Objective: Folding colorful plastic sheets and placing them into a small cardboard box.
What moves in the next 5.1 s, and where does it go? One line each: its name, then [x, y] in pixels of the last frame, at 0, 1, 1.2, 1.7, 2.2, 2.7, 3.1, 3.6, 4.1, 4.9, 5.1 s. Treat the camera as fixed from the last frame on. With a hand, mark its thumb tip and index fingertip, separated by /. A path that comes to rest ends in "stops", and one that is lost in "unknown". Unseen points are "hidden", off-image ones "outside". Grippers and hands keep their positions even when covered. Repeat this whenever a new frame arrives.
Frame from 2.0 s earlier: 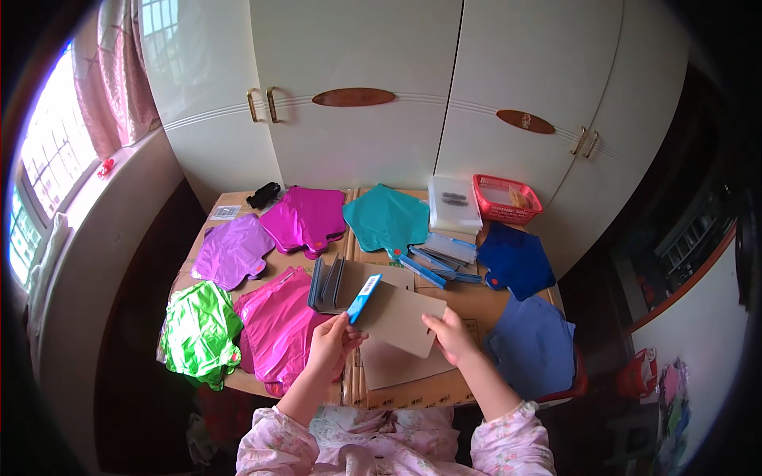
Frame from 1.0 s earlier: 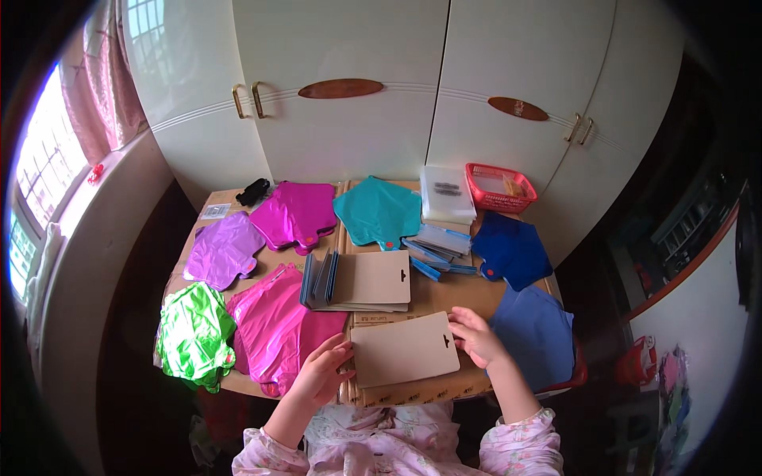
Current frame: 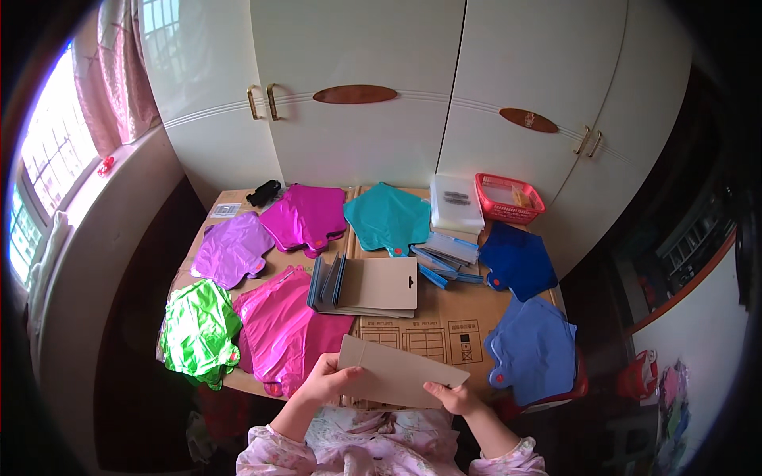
small bunch of brown cards with blue flaps: [400, 374] [407, 389] [405, 392] [406, 394] [412, 392] [417, 387] [406, 354] [411, 360] [404, 366] [408, 374] [408, 377]
left hand: [358, 371]/[366, 364] [374, 360]/[372, 364] [372, 363]/[367, 371] [403, 386]/[397, 384] [391, 387]/[371, 391] [382, 390]/[363, 394] [352, 354]/[357, 377] [372, 358]/[370, 331] [373, 358]/[374, 344] [363, 358]/[369, 357] [367, 359]/[368, 358]
right hand: [427, 385]/[419, 375] [420, 404]/[417, 397] [418, 407]/[416, 398] [408, 383]/[414, 375] [421, 370]/[422, 371] [424, 357]/[425, 362] [432, 335]/[425, 334] [441, 363]/[437, 351] [428, 369]/[433, 342] [427, 382]/[421, 372] [426, 390]/[420, 376]

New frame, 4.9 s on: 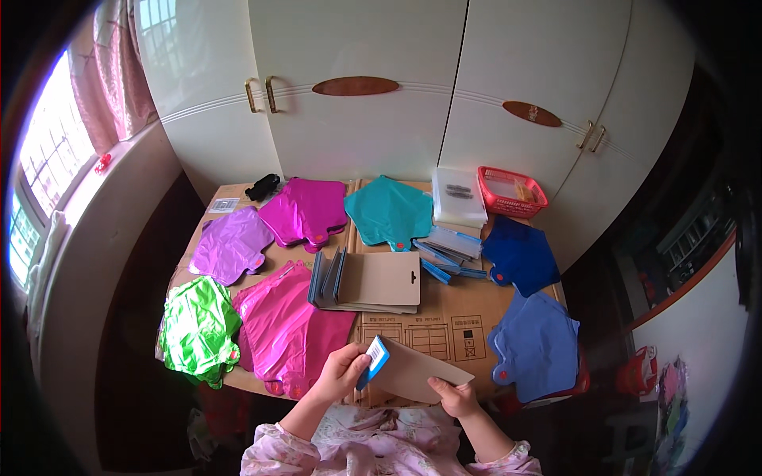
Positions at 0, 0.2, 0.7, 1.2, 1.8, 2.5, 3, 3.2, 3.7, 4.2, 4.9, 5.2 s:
small bunch of brown cards with blue flaps: [412, 371] [412, 375] [412, 388] [421, 372] [386, 287] hidden hidden hidden hidden hidden hidden hidden
thick stack of brown cards with blue flaps: [367, 283] [367, 283] [367, 283] [367, 283] [367, 283] [367, 285] [404, 352] [406, 349] [402, 354] [396, 361] [421, 371] [424, 381]
left hand: [366, 356]/[372, 354] [370, 356]/[371, 355] [404, 378]/[396, 377] [379, 369]/[368, 378] [328, 302]/[335, 311] [332, 278]/[327, 263] [370, 360]/[349, 319] [376, 360]/[362, 321] [367, 365]/[353, 323] [370, 365]/[359, 343] [367, 364]/[384, 348] [379, 378]/[383, 372]
right hand: [431, 379]/[425, 369] [430, 387]/[424, 373] [414, 368]/[415, 366] [424, 338]/[425, 339] [419, 307]/[432, 285] [398, 286]/[415, 263] [440, 350]/[456, 315] [428, 349]/[448, 310] [421, 359]/[431, 314] [415, 369]/[408, 352] [441, 375]/[436, 363] [442, 384]/[437, 372]

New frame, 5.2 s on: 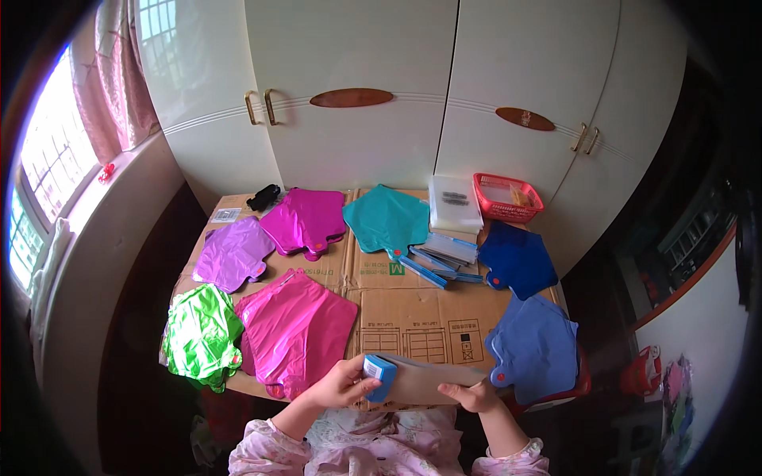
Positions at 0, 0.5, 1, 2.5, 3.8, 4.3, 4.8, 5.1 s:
thick stack of brown cards with blue flaps: [419, 381] [407, 343] [407, 361] [401, 341] [415, 345] [412, 345] [411, 347] [406, 346]
left hand: [377, 381]/[382, 374] [360, 353]/[366, 337] [366, 370]/[368, 357] [361, 363]/[362, 353] [363, 365]/[374, 352] [360, 370]/[371, 355] [358, 371]/[375, 355] [367, 366]/[373, 359]
right hand: [440, 386]/[435, 374] [472, 362]/[460, 333] [450, 361]/[456, 360] [418, 393]/[419, 371] [408, 386]/[402, 383] [400, 397]/[399, 382] [405, 393]/[400, 387] [422, 384]/[440, 346]

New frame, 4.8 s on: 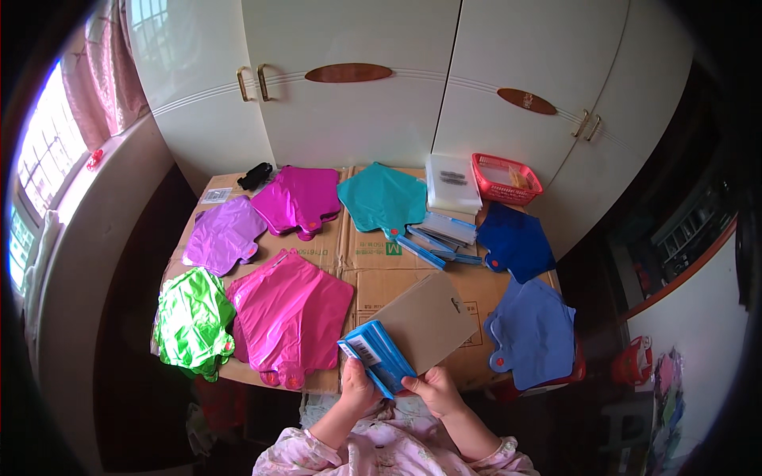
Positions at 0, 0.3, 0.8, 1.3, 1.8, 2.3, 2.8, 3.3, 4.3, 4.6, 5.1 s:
thick stack of brown cards with blue flaps: [411, 331] [405, 329] [416, 346] [419, 348] [427, 347] [429, 344] [471, 287] [494, 167] [496, 173] stops
left hand: [355, 356]/[371, 339] [364, 351]/[370, 343] [380, 368]/[379, 346] [392, 367]/[391, 351] [395, 377]/[393, 347] [394, 363]/[390, 349] [431, 287]/[429, 271] [483, 171]/[470, 172] [489, 174]/[482, 186] [387, 175]/[377, 161] [277, 233]/[267, 219]
right hand: [404, 379]/[398, 372] [422, 369]/[438, 329] [449, 331]/[450, 314] [449, 337]/[449, 326] [461, 328]/[464, 321] [461, 332]/[464, 326] [514, 279]/[505, 271] [523, 336]/[521, 326] [470, 365]/[472, 345] [331, 290]/[308, 267] [232, 439]/[201, 424]

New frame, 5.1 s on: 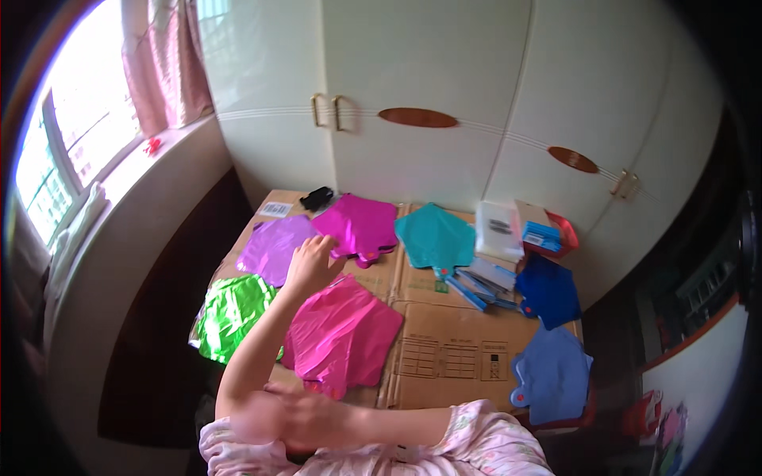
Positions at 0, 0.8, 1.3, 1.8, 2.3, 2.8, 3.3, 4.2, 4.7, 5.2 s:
pink star-shaped foil sheet: [341, 333] [337, 326] [339, 321] [463, 253] [444, 353] [446, 356] [446, 356] [449, 349] [469, 347] [469, 347]
left hand: [341, 258]/[333, 244] [288, 369]/[282, 361] [322, 367]/[315, 353] [341, 371]/[332, 329] [334, 296]/[329, 287] [334, 276]/[330, 276] [256, 357]/[252, 357] [295, 425]/[288, 420] [381, 405]/[383, 393] [444, 382]/[466, 351]
right hand: [275, 436]/[251, 419] [311, 359]/[318, 359] [327, 338]/[327, 339] [494, 234]/[485, 226] [416, 402]/[418, 393] [359, 347]/[351, 325] [358, 350]/[350, 325] [465, 363]/[477, 335] [515, 384]/[528, 378] [524, 376]/[524, 380]

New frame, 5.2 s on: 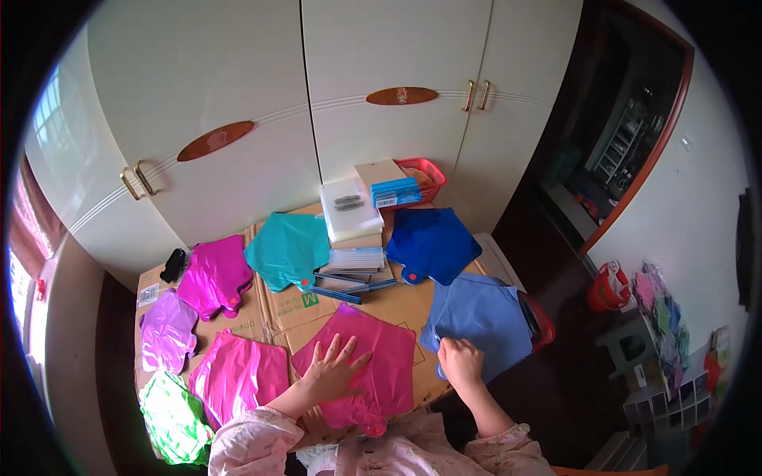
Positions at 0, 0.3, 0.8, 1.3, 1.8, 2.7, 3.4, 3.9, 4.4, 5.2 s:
light blue star-shaped foil sheet: [477, 322] [479, 322] [485, 320] [488, 318] [488, 317] [530, 319] [588, 259] [478, 230] [445, 243] [449, 242]
dark blue star-shaped foil sheet: [432, 243] [432, 243] [432, 243] [432, 243] [432, 243] [432, 243] [432, 243] [432, 243] [432, 243] [412, 240]
left hand: [364, 390]/[368, 350] [405, 376]/[412, 345] [431, 353]/[442, 343] [433, 354]/[452, 337] [431, 349]/[444, 342] [432, 353]/[441, 342] [434, 353]/[439, 344] [436, 355]/[434, 350] [393, 298]/[385, 294] [406, 273]/[404, 256]
right hand: [445, 343]/[448, 347] [447, 341]/[454, 341] [454, 339]/[466, 335] [452, 337]/[468, 336] [456, 341]/[462, 332] [563, 315]/[563, 318] [631, 226]/[631, 221] [437, 245]/[440, 243] [402, 258]/[404, 259] [412, 245]/[415, 246]

